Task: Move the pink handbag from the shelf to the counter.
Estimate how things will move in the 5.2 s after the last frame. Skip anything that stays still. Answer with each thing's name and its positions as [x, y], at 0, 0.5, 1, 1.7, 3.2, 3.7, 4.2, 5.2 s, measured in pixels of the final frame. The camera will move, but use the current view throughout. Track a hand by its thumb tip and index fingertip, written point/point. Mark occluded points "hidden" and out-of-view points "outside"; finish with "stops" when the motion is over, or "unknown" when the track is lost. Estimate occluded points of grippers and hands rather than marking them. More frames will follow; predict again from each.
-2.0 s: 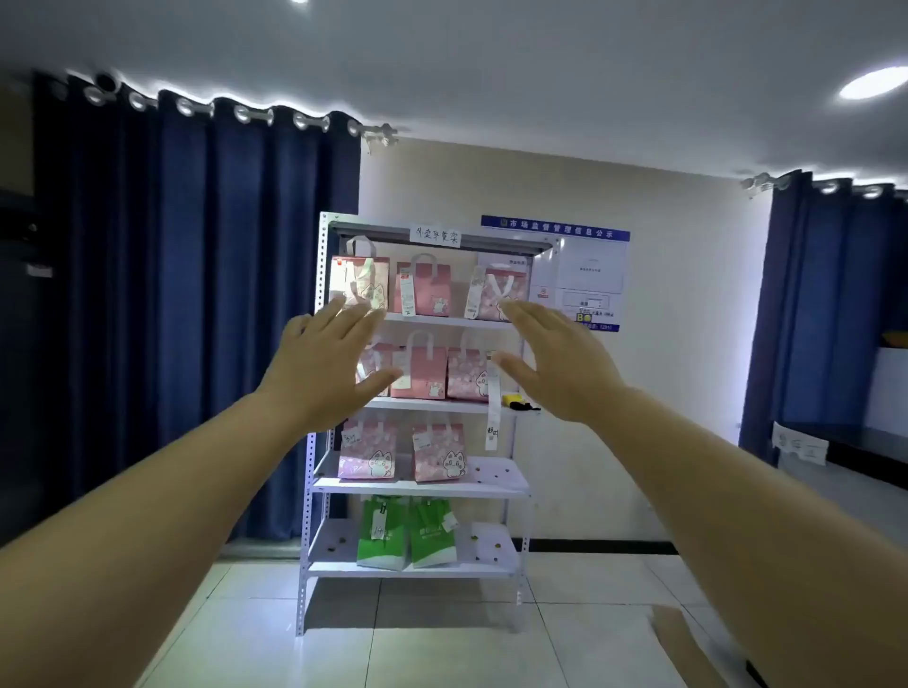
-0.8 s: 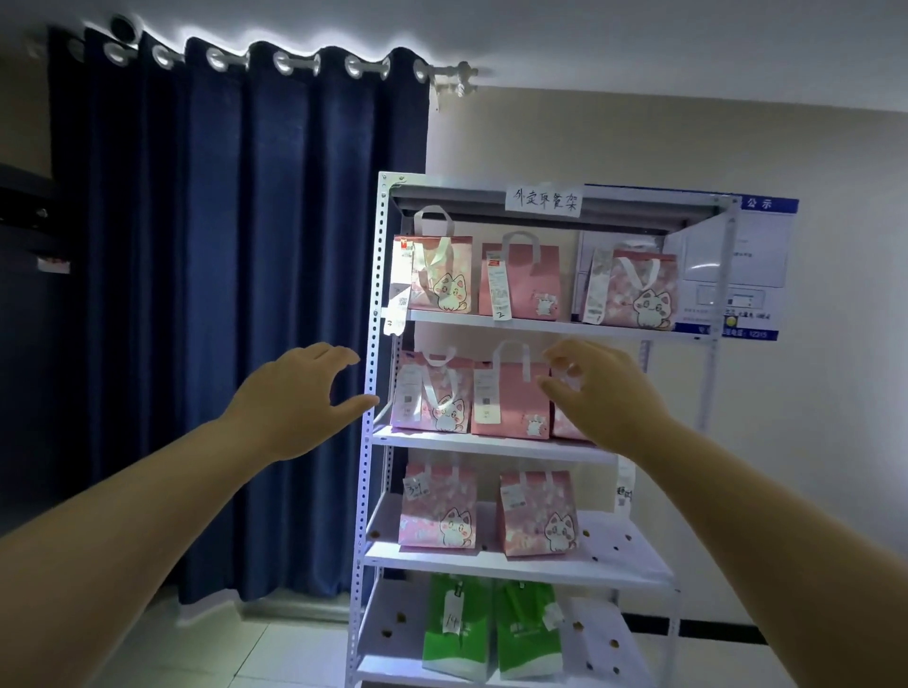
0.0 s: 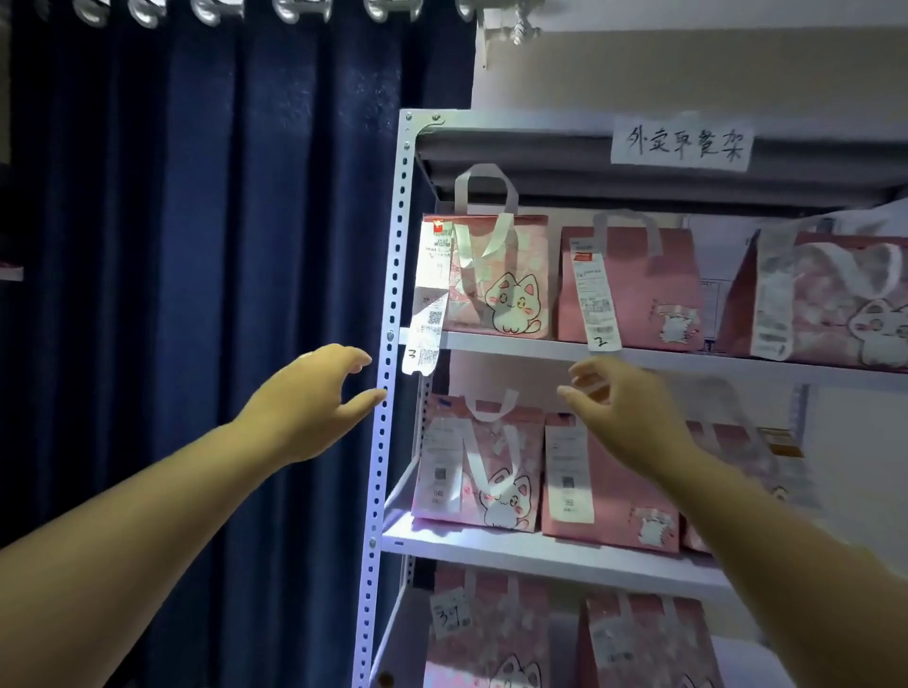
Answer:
pink cat bag with receipt marked 1: [830, 298] [830, 298] [830, 298] [830, 298] [830, 298] [830, 298] [830, 298] [801, 290]
left hand: [385, 388]/[370, 354] [409, 325]/[399, 294] [420, 319]/[417, 297] [453, 329]/[449, 308] [576, 324]/[567, 309] [603, 325]/[597, 309] [731, 344]/[725, 336] [775, 337]/[769, 320]
right hand: [557, 388]/[566, 374] [515, 340]/[532, 308] [520, 323]/[550, 295] [544, 328]/[554, 316] [678, 334]/[697, 315] [708, 342]/[721, 326] [837, 352]/[847, 340] [906, 356]/outside

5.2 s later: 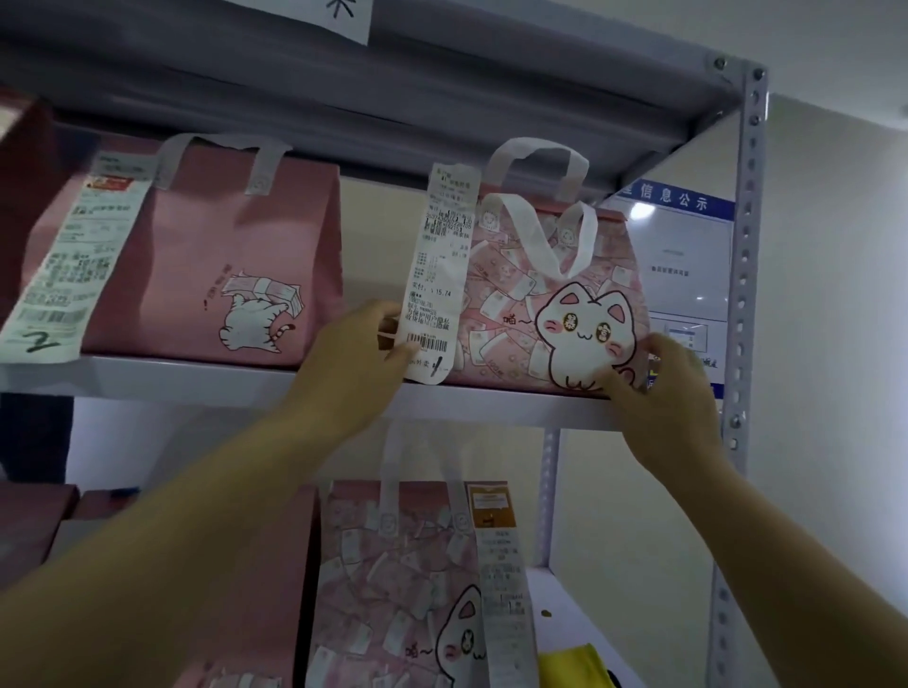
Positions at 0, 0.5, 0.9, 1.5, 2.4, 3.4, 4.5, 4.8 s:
left hand: [416, 336]/[414, 308] [327, 447]/[322, 420] outside outside outside outside/[14, 645] outside outside
right hand: [602, 369]/[637, 336] [451, 428]/[460, 408] [20, 609]/[46, 603] outside outside outside/[279, 628] outside outside

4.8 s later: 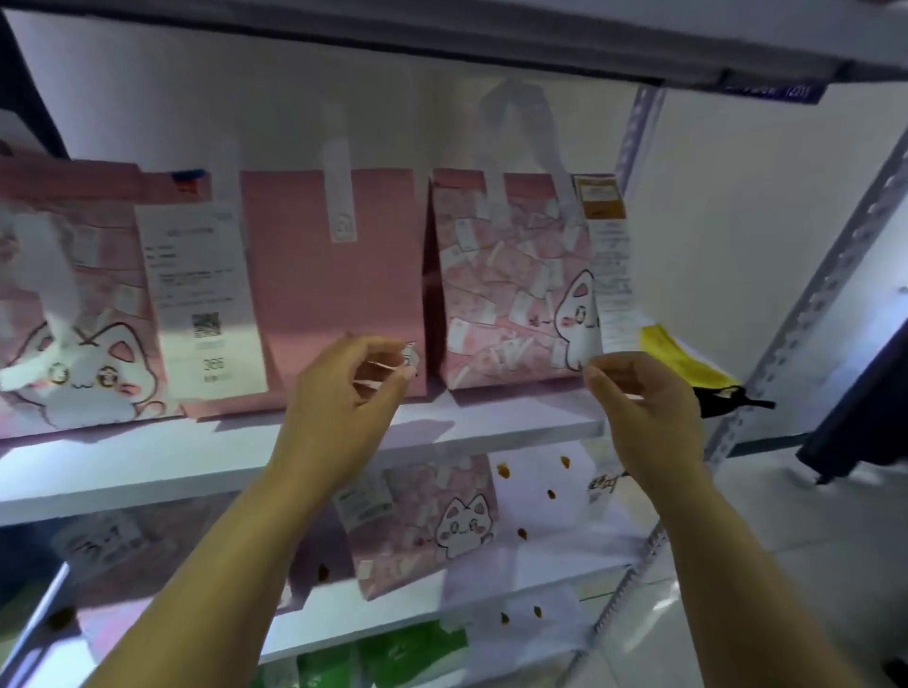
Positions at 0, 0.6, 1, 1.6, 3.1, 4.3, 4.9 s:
pink patterned bag with long orange-topped receipt: [514, 277] [498, 274] [503, 275] [547, 273] outside outside outside
left hand: [412, 365]/[413, 347] [488, 378]/[473, 379] [473, 365]/[466, 345] [518, 394]/[500, 350] outside outside outside
right hand: [588, 368]/[588, 366] [627, 350]/[624, 333] [632, 338]/[619, 324] [699, 366]/[697, 344] outside outside outside

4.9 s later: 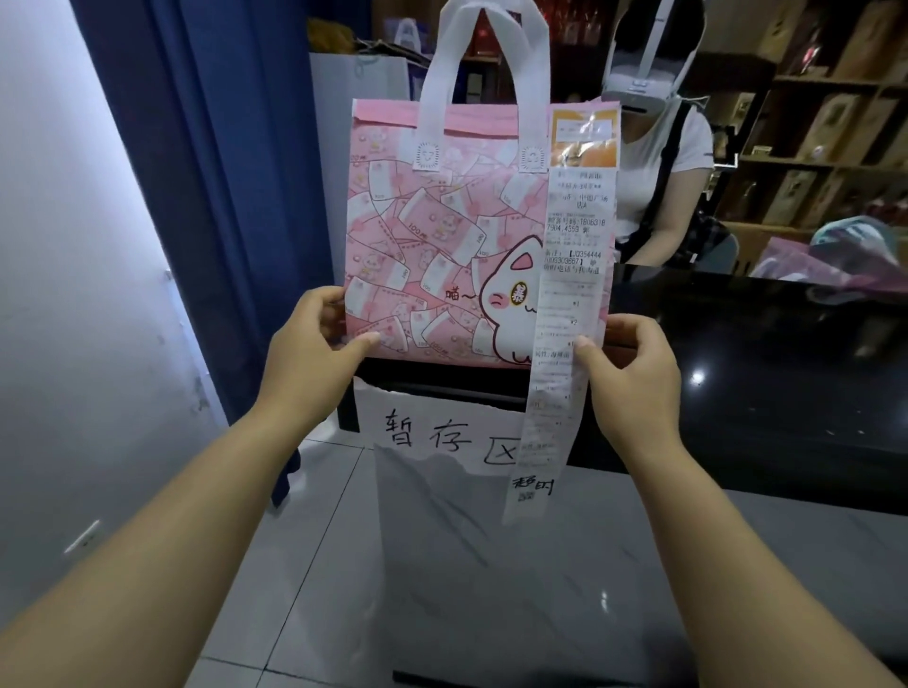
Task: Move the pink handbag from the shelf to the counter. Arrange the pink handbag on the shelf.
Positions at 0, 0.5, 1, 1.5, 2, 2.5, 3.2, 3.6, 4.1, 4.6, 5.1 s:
left hand: [382, 332]/[357, 293] [360, 358]/[337, 322] [172, 682]/[138, 605] unknown
right hand: [579, 333]/[595, 321] [604, 335]/[620, 320] [520, 571]/[527, 543] unknown

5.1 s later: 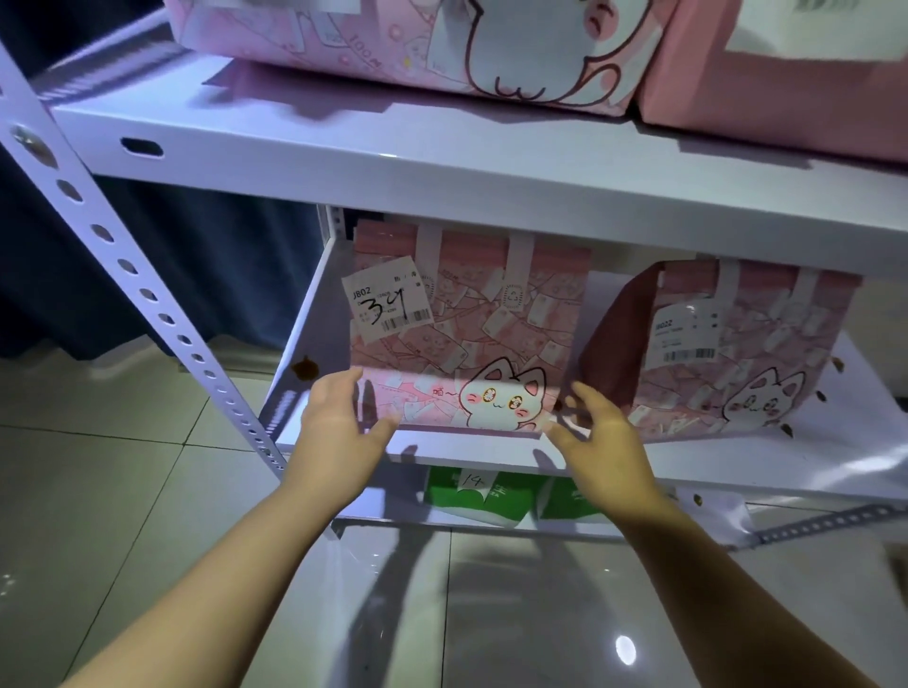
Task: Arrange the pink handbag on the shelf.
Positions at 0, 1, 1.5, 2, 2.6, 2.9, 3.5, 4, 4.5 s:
pink cat bag with label marked 3-1: [465, 329] [393, 325] stops
pink cat bag with label J8022: [738, 350] [731, 347] [744, 350] [792, 383] stops
green pizza bag marked 14: [480, 494] [480, 494] [480, 494] [480, 494] [480, 494] [480, 494] [488, 475] [491, 480] [495, 495]
left hand: [393, 409]/[362, 361] [676, 438]/[635, 380] [687, 429]/[658, 384] [699, 465]/[658, 414] [545, 558]/[545, 542] [491, 553]/[489, 537] [441, 508]/[428, 488] [441, 507]/[434, 486] [493, 535]/[494, 531]
right hand: [547, 421]/[571, 377] [790, 421]/[815, 388] [784, 417]/[795, 385] [810, 446]/[816, 418] [622, 548]/[625, 542] [562, 552]/[561, 548] [521, 517]/[530, 497] [524, 508]/[528, 495] [560, 530]/[562, 528]

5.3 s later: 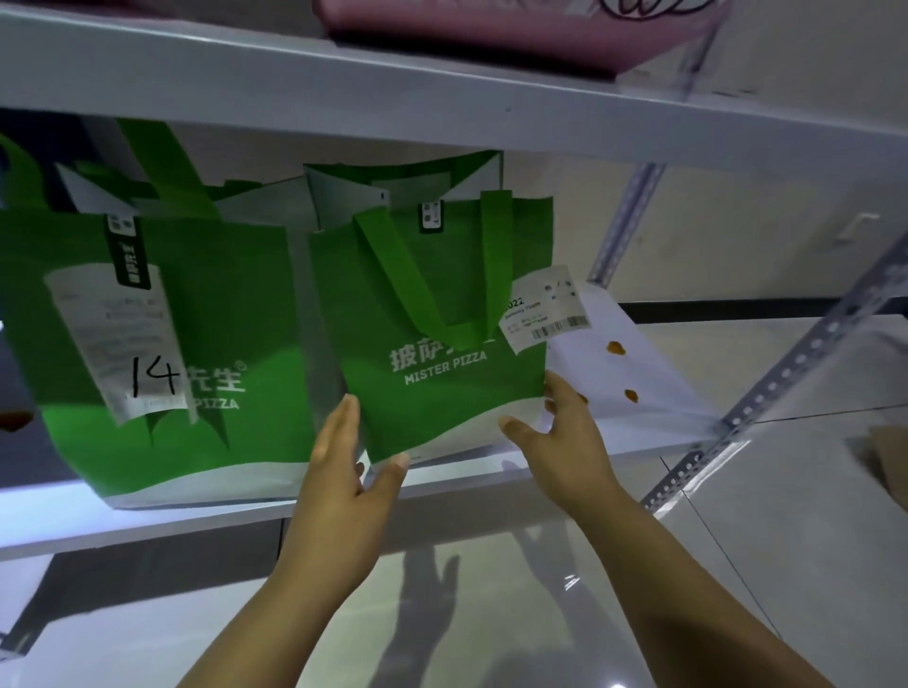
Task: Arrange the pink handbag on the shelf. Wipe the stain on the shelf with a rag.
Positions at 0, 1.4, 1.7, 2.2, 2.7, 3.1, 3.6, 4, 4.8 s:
green pizza bag with barcode label: [440, 323] [488, 304] [488, 304] [488, 304] [488, 304] hidden hidden hidden hidden
right hand: [502, 412]/[526, 372] outside unknown

